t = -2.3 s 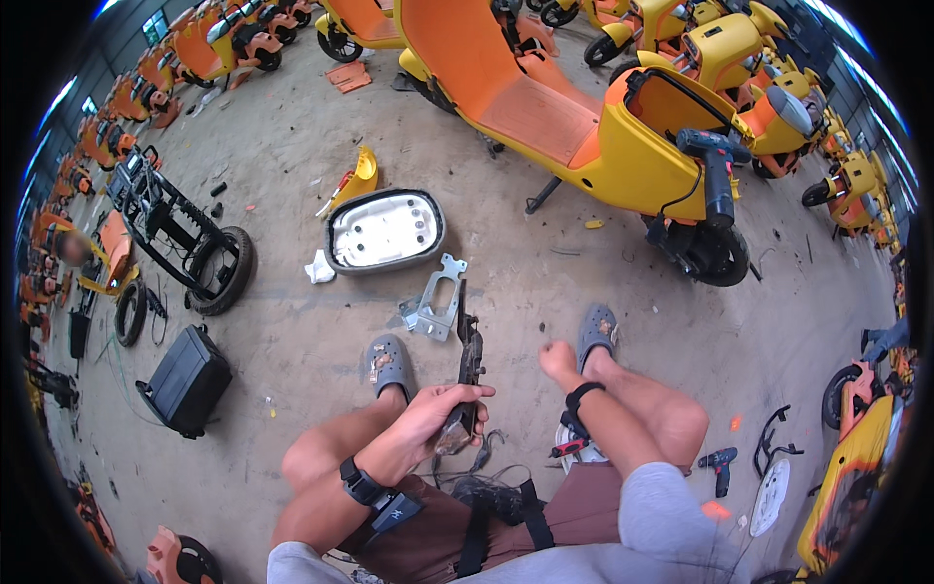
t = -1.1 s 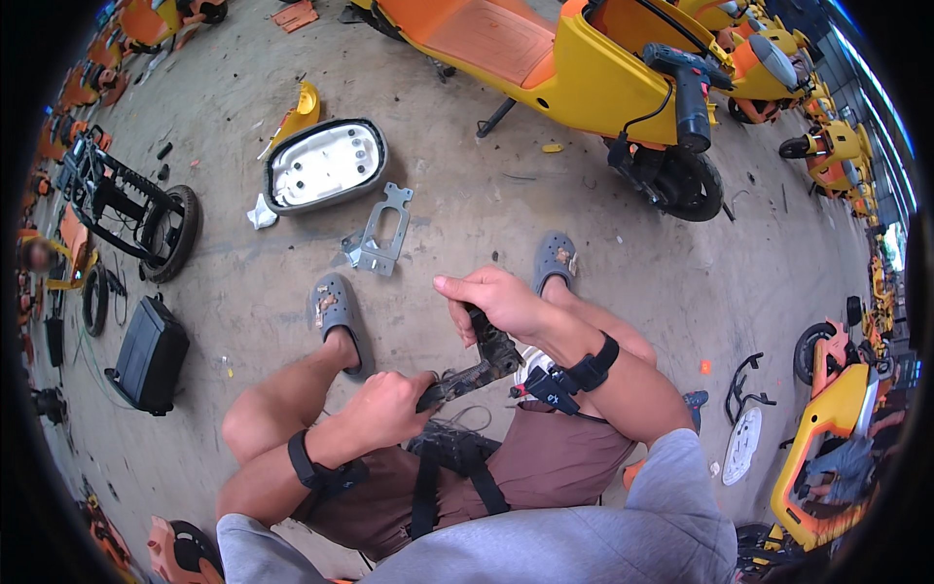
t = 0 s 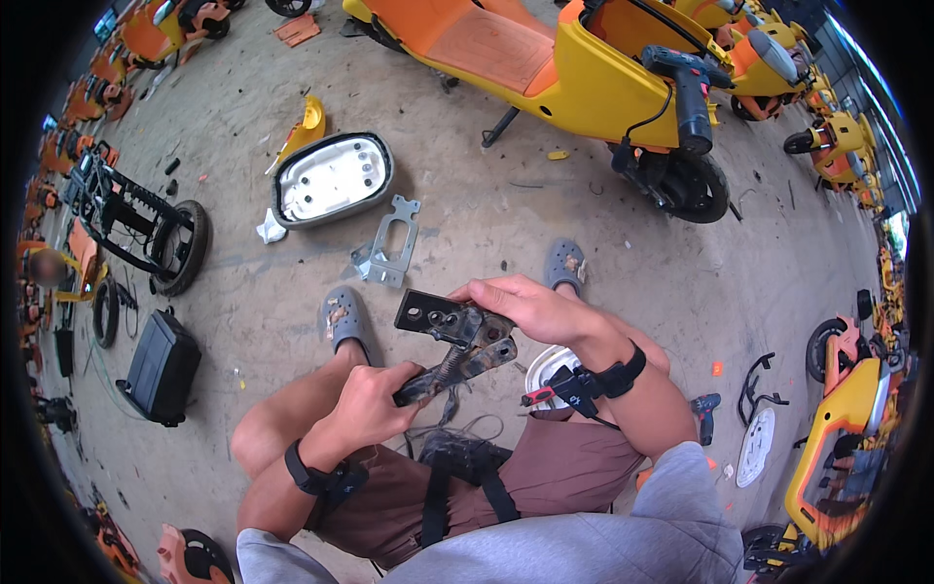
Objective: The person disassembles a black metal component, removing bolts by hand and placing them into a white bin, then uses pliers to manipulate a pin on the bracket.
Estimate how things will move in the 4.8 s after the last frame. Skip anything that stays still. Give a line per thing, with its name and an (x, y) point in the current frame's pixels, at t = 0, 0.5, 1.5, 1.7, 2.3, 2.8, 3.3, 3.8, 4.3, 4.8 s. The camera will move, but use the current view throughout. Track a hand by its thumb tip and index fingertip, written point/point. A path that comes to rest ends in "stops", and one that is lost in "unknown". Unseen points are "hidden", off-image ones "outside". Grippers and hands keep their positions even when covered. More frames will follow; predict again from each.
black metal kickstand leg: (435, 380) (429, 361) (420, 359) (426, 368) (412, 368) (379, 345) (396, 342) (384, 339) (385, 327) (388, 316)
black metal mounting bracket: (447, 318) (436, 303) (431, 295) (429, 301) (427, 307) (458, 314) (462, 321) (453, 324) (435, 342) (409, 342)
left hand: (427, 395)/(420, 377) (421, 383)/(410, 366) (418, 382)/(405, 366) (432, 398)/(421, 390) (412, 400)/(434, 394) (385, 340)/(424, 370) (410, 362)/(419, 357) (403, 343)/(407, 349) (407, 340)/(392, 353) (418, 385)/(405, 339)
right hand: (469, 287)/(445, 306) (484, 262)/(459, 276) (465, 287)/(451, 286) (466, 289)/(438, 284) (475, 257)/(426, 296) (467, 255)/(447, 308) (461, 273)/(474, 310) (458, 283)/(472, 313) (448, 307)/(458, 323) (427, 319)/(430, 322)

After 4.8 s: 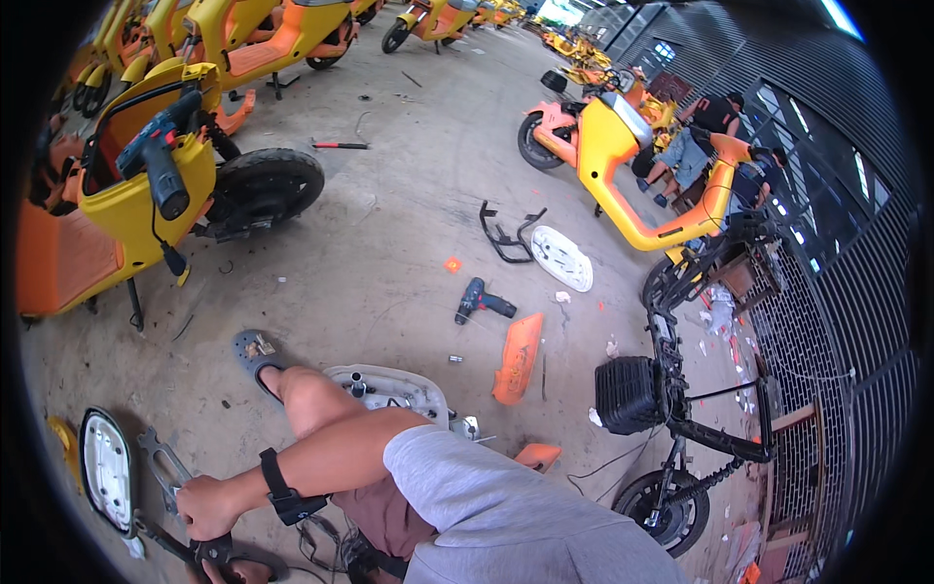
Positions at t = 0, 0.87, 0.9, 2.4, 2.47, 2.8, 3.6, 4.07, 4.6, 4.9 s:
black metal kickstand leg: (182, 550) (225, 548) (227, 548) (177, 571) (181, 569) (192, 567) (210, 574) (220, 576) (231, 572) (229, 573)
black metal mounting bracket: (213, 547) hidden hidden (281, 486) (283, 484) (214, 483) (164, 496) (173, 501) (187, 512) (184, 522)
left hand: (241, 570)/(207, 550) (231, 558)/(216, 552) (232, 556)/(218, 550) (201, 575)/(183, 564) (203, 573)/(184, 566) (209, 566)/(175, 549) (219, 569)/(217, 573) (216, 560)/(233, 568) (229, 557)/(238, 561) (223, 551)/(235, 562)
right hand: (198, 525)/(206, 522) (189, 553)/(190, 540) (189, 547)/(190, 537) (285, 486)/(274, 471) (283, 486)/(274, 472) (213, 471)/(200, 463) (179, 502)/(155, 484) (181, 502)/(166, 485) (174, 499)/(172, 494) (181, 516)/(173, 510)

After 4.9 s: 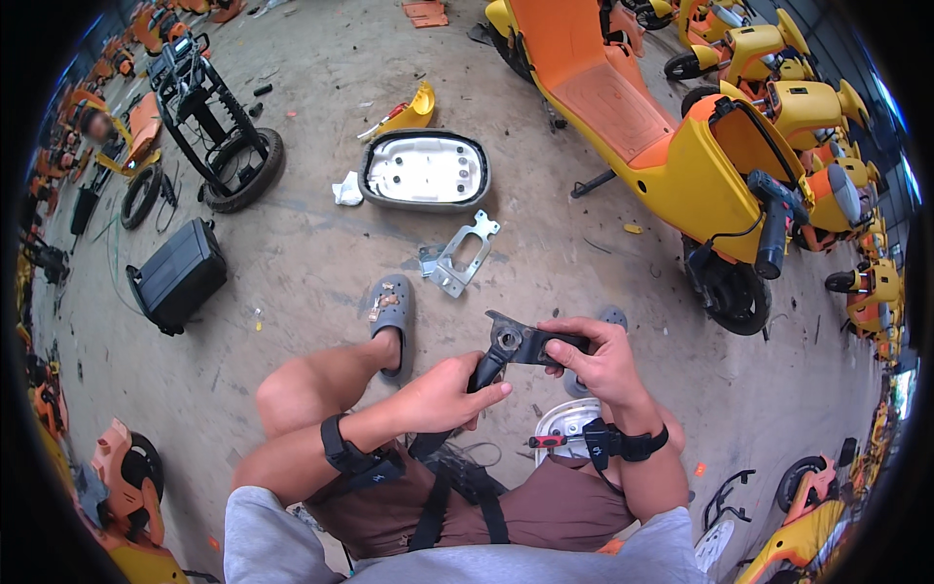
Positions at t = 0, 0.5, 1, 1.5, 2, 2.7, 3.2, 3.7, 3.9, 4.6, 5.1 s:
black metal kickstand leg: (470, 387) (460, 386) (466, 397) (474, 392) (479, 372) (478, 373) (452, 378) (456, 378) (456, 377) (448, 378) (448, 388)
black metal mounting bracket: (534, 345) (520, 343) (524, 337) (531, 329) (555, 351) (554, 350) (528, 327) (527, 327) (525, 326) (510, 328) (514, 335)
left hand: (512, 389)/(485, 392) (501, 384)/(478, 391) (501, 387)/(495, 373) (490, 344)/(500, 359) (511, 371)/(499, 376) (508, 376)/(515, 345) (483, 331)/(485, 338) (493, 351)/(492, 345) (490, 348)/(491, 343) (482, 337)/(480, 336) (488, 349)/(479, 343)
right hand: (549, 346)/(539, 328) (531, 353)/(521, 328) (558, 334)/(545, 305) (565, 311)/(547, 303) (568, 312)/(565, 322) (559, 317)/(560, 323) (555, 309)/(542, 310) (544, 316)/(536, 309) (540, 321)/(534, 311) (518, 340)/(514, 319) (521, 344)/(519, 324)

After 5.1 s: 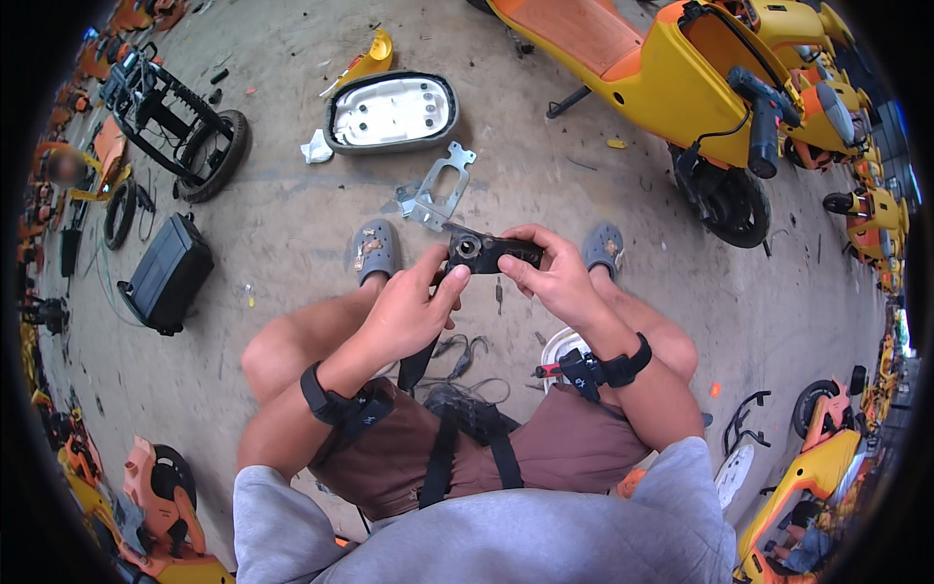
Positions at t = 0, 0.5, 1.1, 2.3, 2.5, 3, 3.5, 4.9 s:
black metal mounting bracket: (495, 253) (496, 255) (490, 255) (483, 261) (482, 260) (483, 263) (485, 264) (473, 264)
left hand: (467, 270)/(459, 267) (466, 270)/(457, 263) (468, 265)/(462, 242) (476, 273)/(458, 263) (471, 272)/(454, 254) (477, 290)/(459, 229) (482, 291)/(457, 230) (469, 290)/(448, 229)
right hand: (502, 260)/(499, 240) (507, 263)/(504, 243) (503, 265)/(499, 247) (492, 268)/(490, 254) (491, 268)/(488, 256) (492, 269)/(488, 255) (493, 273)/(491, 255) (480, 275)/(479, 251)

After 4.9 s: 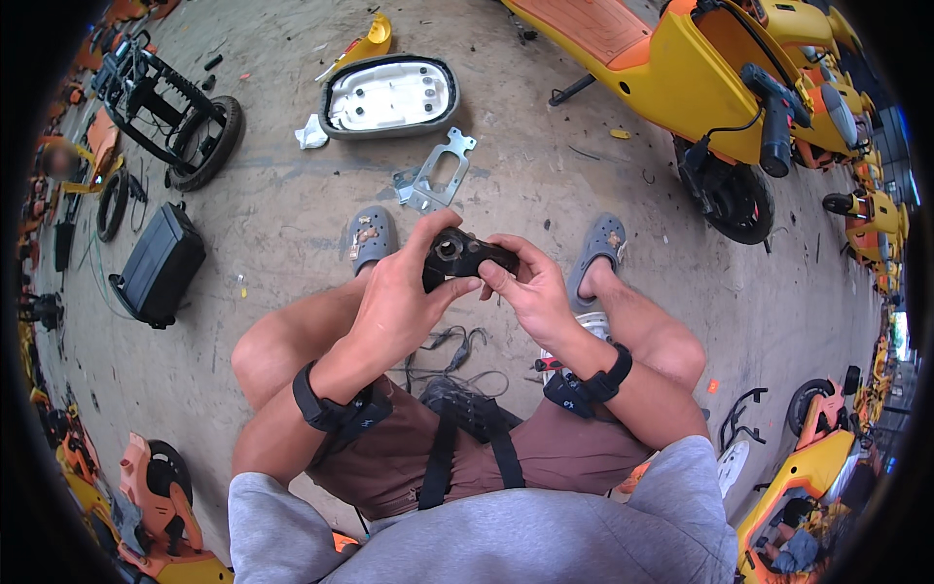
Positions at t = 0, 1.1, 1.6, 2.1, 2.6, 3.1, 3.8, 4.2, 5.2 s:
black metal kickstand leg: (414, 310) (415, 325) (421, 327) (426, 320) (422, 322) (422, 302) (433, 295) (447, 295) (454, 306)
black metal mounting bracket: (476, 257) (476, 255) (483, 258) (490, 264) (486, 262) (488, 248) (500, 240) (488, 244) (488, 245)
silver pivot bolt: hidden hidden hidden hidden hidden hidden (582, 197) (506, 249) (490, 260)
left hand: (473, 285)/(451, 219) (463, 272)/(451, 211) (467, 274)/(453, 223) (482, 292)/(454, 217) (477, 288)/(448, 219) (478, 287)/(446, 207) (488, 278)/(457, 196) (491, 277)/(468, 198) (469, 281)/(477, 207)
right hand: (484, 269)/(482, 243) (486, 268)/(482, 248) (494, 268)/(492, 239) (500, 277)/(502, 250) (519, 255)/(509, 237) (539, 307)/(545, 299) (581, 194)/(574, 192) (509, 272)/(517, 236) (478, 274)/(495, 254)

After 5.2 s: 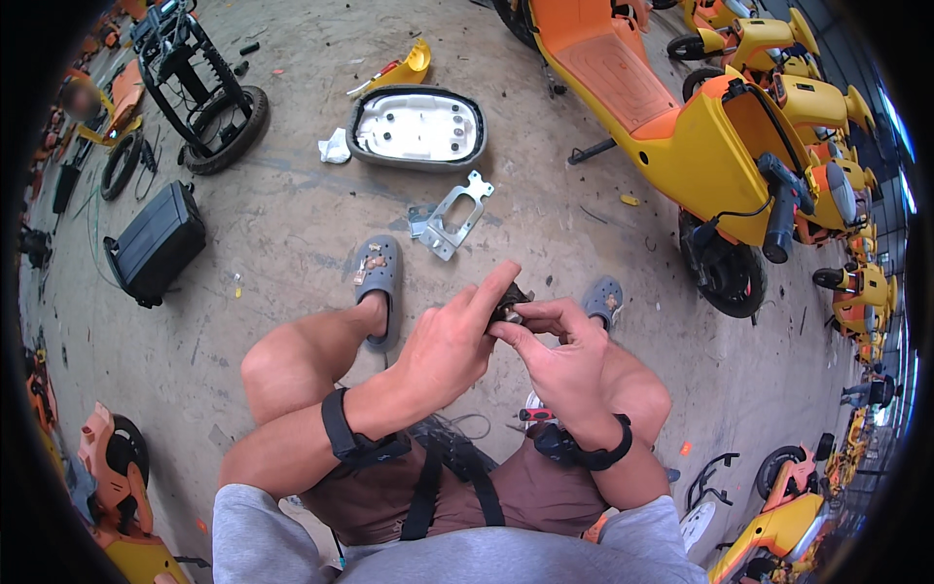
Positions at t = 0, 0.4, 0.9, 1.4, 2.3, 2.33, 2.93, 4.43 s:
black metal kickstand leg: (470, 355) (462, 349) (465, 363) (483, 347) (483, 368) (482, 369) (482, 372) (482, 355)
black metal mounting bracket: (511, 302) (502, 293) (500, 272) (514, 270) (524, 287) (524, 289) (509, 284) (519, 264)
silver pivot bolt: (512, 317) (508, 306) (528, 309) (533, 305) (541, 299) (539, 299) (538, 302) (540, 293)
left hand: (485, 332)/(508, 265) (488, 324)/(498, 262) (511, 327)/(499, 259) (515, 346)/(529, 295) (511, 326)/(516, 283) (510, 327)/(515, 285) (516, 341)/(509, 292) (508, 326)/(508, 284)
right hand: (499, 329)/(517, 312) (499, 314)/(515, 299) (529, 308)/(528, 288) (558, 329)/(540, 314) (541, 303)/(547, 299) (540, 302)/(545, 301) (546, 298)/(539, 318) (554, 308)/(536, 315)

